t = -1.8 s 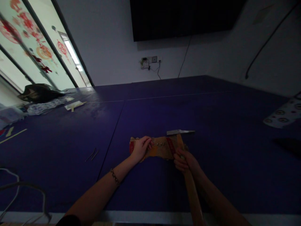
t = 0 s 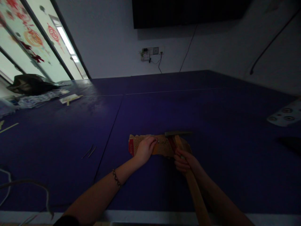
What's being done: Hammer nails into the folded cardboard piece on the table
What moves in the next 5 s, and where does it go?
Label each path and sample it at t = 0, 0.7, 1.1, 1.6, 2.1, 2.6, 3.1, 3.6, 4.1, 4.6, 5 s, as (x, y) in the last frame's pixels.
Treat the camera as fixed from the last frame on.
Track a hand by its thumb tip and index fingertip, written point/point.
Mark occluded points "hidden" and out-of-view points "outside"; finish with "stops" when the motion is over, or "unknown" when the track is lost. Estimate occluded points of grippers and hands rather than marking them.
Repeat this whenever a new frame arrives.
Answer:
wooden-handled hammer: (186, 165) (186, 165) (194, 163) (175, 168) (174, 166) (170, 168) (174, 167) (171, 167) (177, 164) (192, 156) (195, 160)
left hand: (156, 142)/(157, 144) (155, 143)/(157, 146) (156, 143)/(157, 147) (157, 143)/(157, 147) (157, 144)/(159, 147) (156, 144)/(158, 148) (157, 145)/(159, 147) (156, 144)/(158, 149) (156, 144)/(159, 146) (156, 146)/(158, 145) (156, 150)/(156, 133)
right hand: (177, 149)/(179, 157) (177, 149)/(179, 157) (187, 148)/(185, 154) (164, 162)/(166, 167) (162, 159)/(164, 163) (160, 162)/(163, 167) (162, 161)/(163, 165) (160, 161)/(164, 166) (166, 156)/(167, 159) (188, 136)/(190, 145) (184, 135)/(188, 143)

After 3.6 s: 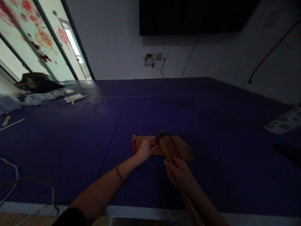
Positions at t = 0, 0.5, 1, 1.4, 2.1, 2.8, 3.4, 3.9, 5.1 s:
wooden-handled hammer: (173, 167) (179, 164) (193, 158) (196, 161) (195, 161) (194, 163) (193, 162) stops
thin metal nail: (90, 152) (90, 152) (90, 152) (90, 152) hidden hidden hidden (94, 147) (98, 149)
left hand: (158, 146)/(159, 150) (158, 146)/(160, 147) (158, 147)/(160, 146) (157, 152)/(158, 135) (97, 151)/(97, 148) (91, 155)/(91, 160) unknown
right hand: (163, 160)/(166, 166) (169, 156)/(169, 159) (189, 139)/(191, 147) (185, 137)/(189, 145) (184, 138)/(189, 145) (182, 139)/(185, 147) (180, 141)/(186, 148) stops

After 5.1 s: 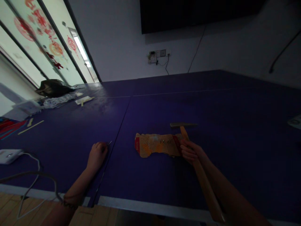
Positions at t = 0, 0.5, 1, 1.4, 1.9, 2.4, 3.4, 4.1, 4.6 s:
wooden-handled hammer: (196, 162) (196, 162) (196, 163) (194, 163) (192, 163) (192, 163) (193, 164) (194, 162) (186, 164)
thin metal nail: (104, 147) (94, 141) (123, 148) (151, 136) (157, 139) (158, 141) stops
left hand: (106, 147)/(107, 149) (97, 143)/(95, 144) (123, 151)/(124, 148) (150, 134)/(152, 138) (158, 139)/(159, 142) (159, 142)/(160, 146) stops
right hand: (183, 142)/(188, 148) (182, 142)/(188, 148) (182, 142)/(188, 148) (180, 141)/(186, 148) (178, 142)/(183, 149) (178, 143)/(184, 150) (177, 143)/(183, 148) (179, 140)/(184, 147) (177, 153)/(172, 153)

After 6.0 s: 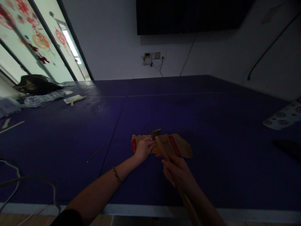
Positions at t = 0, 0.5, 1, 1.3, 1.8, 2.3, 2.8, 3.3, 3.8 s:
wooden-handled hammer: (170, 165) (168, 166) (169, 164) (169, 165) (167, 166) (168, 165) (202, 153) (190, 159) (187, 161)
left hand: (155, 144)/(156, 149) (155, 144)/(156, 149) (155, 145)/(156, 148) (155, 144)/(156, 148) (154, 145)/(156, 148) (155, 144)/(155, 148) (159, 144)/(158, 144) stops
right hand: (161, 160)/(155, 157) (160, 159)/(155, 157) (160, 160)/(156, 157) (160, 160)/(156, 158) (158, 160)/(154, 158) (160, 160)/(156, 159) (194, 137)/(186, 136) (182, 141)/(175, 142) (178, 152)/(174, 153)

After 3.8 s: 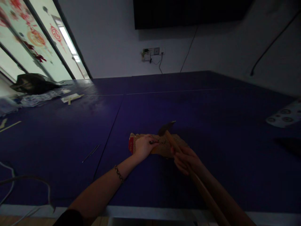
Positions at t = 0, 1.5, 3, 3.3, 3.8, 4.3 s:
wooden-handled hammer: (184, 161) (181, 163) (190, 161) (195, 162) (198, 160) (193, 159)
left hand: (158, 143)/(157, 142) (159, 143)/(157, 143) (158, 143)/(157, 141) (159, 144)/(157, 139) (147, 148)/(147, 133) (85, 161)/(86, 159)
right hand: (175, 152)/(172, 152) (172, 157)/(170, 159) (182, 148)/(179, 148) (188, 145)/(188, 146) (190, 142)/(191, 141) (186, 143)/(188, 141)

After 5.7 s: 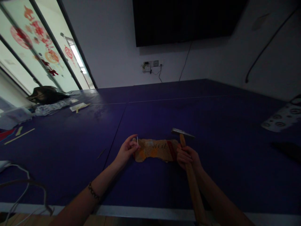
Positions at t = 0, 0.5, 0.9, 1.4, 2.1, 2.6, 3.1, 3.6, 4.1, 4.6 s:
wooden-handled hammer: (188, 165) (185, 166) (185, 166) (185, 166) (186, 166) (186, 166) (186, 167) (186, 167) (186, 167) (177, 167)
thin metal nail: (137, 140) (146, 145) (150, 147) (150, 145) (149, 147) (149, 146) (149, 145) (150, 146) stops
left hand: (139, 147)/(138, 137) (148, 147)/(147, 149) (150, 149)/(151, 149) (151, 148)/(152, 149) (149, 149)/(150, 149) (150, 148)/(152, 150) (150, 148)/(152, 150) (151, 148)/(152, 150) stops
right hand: (181, 150)/(182, 148) (178, 151)/(178, 150) (177, 151)/(178, 150) (177, 151)/(178, 151) (177, 152)/(178, 151) (178, 151)/(178, 151) (178, 152)/(178, 151) (177, 151)/(178, 151) (177, 151)/(178, 151) (167, 159)/(166, 162)

